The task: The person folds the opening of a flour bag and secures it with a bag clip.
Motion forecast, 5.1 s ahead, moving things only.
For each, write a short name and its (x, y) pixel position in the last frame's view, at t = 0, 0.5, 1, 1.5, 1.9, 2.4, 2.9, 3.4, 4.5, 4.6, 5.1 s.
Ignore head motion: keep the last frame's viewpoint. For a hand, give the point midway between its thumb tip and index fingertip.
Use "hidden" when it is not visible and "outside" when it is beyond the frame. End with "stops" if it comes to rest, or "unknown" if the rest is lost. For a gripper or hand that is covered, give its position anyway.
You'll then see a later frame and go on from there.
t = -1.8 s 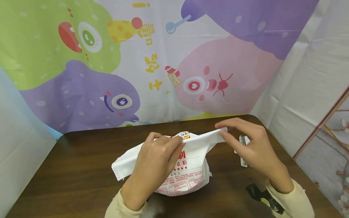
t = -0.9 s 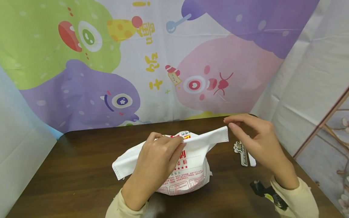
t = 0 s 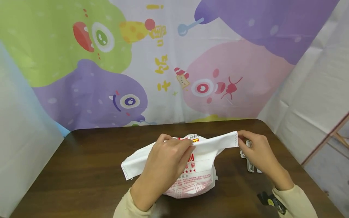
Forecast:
bluish-white plastic bag clip: (259, 170) (259, 170) (257, 157) (258, 157) (260, 159) (258, 161) (260, 173) (265, 176) (273, 167) (272, 167) (268, 161)
right hand: (231, 137) (244, 151) (256, 157) (258, 159) (260, 160) (258, 161) (260, 167) (264, 166) (268, 157) (267, 157) (265, 156)

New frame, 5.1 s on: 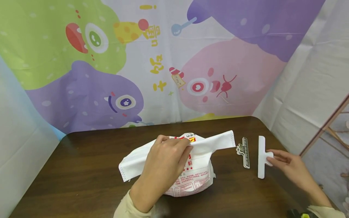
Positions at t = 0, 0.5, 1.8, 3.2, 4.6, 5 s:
bluish-white plastic bag clip: (263, 157) (263, 152) (257, 145) (252, 149) (226, 132) (229, 135)
right hand: (261, 152) (262, 150) (256, 148) (252, 152) (228, 135) (237, 132)

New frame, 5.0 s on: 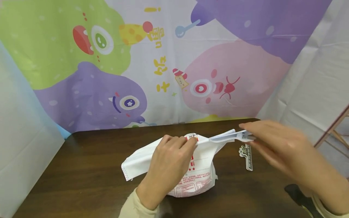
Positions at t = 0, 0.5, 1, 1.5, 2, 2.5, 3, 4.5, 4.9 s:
white flour bag with red print: (190, 167) (191, 167) (190, 168) (189, 166) (189, 166) (186, 165) (188, 166) (182, 165) (182, 165)
bluish-white plastic bag clip: (232, 136) (223, 136) (218, 139) (215, 141) (213, 140) (212, 140) (216, 137) (216, 133) (215, 136)
left hand: (192, 141) (192, 142) (192, 145) (187, 145) (189, 141) (185, 143) (186, 142) (179, 139) (181, 139)
right hand: (240, 133) (236, 133) (230, 129) (220, 136) (221, 136) (221, 137) (215, 134) (213, 134) (212, 137)

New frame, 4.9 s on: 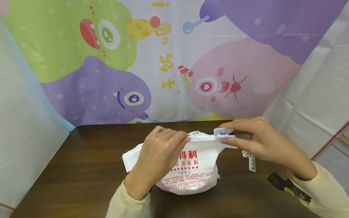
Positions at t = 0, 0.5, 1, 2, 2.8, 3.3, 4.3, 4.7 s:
bluish-white plastic bag clip: (220, 136) (220, 132) (220, 132) (223, 129) (217, 131) stops
left hand: (186, 138) (183, 137) (184, 137) (175, 140) (161, 141) (161, 140) (151, 143) (139, 147)
right hand: (216, 136) (232, 122) (226, 130) (225, 128) (197, 140) (171, 136) (175, 138) (175, 139)

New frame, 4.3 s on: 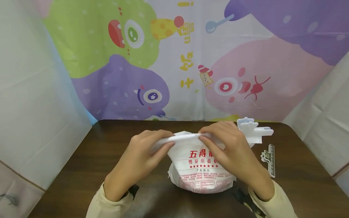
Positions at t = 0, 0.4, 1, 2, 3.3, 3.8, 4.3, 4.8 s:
left hand: (173, 140) (161, 142) (158, 141) (156, 136) (159, 135) (160, 137) stops
right hand: (196, 136) (197, 137) (198, 135) (201, 130) (199, 130) (200, 132) (218, 138) (243, 136)

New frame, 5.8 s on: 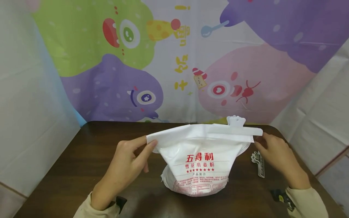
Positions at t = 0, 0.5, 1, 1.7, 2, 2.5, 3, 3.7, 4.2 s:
off-white patterned bag clip: (260, 162) (260, 162) (259, 162) (259, 158) (260, 159) (263, 159) (266, 143) (274, 128) (280, 123)
right hand: (251, 140) (245, 150) (246, 152) (250, 146) (250, 149) (255, 152) (260, 137) (269, 127) (275, 124)

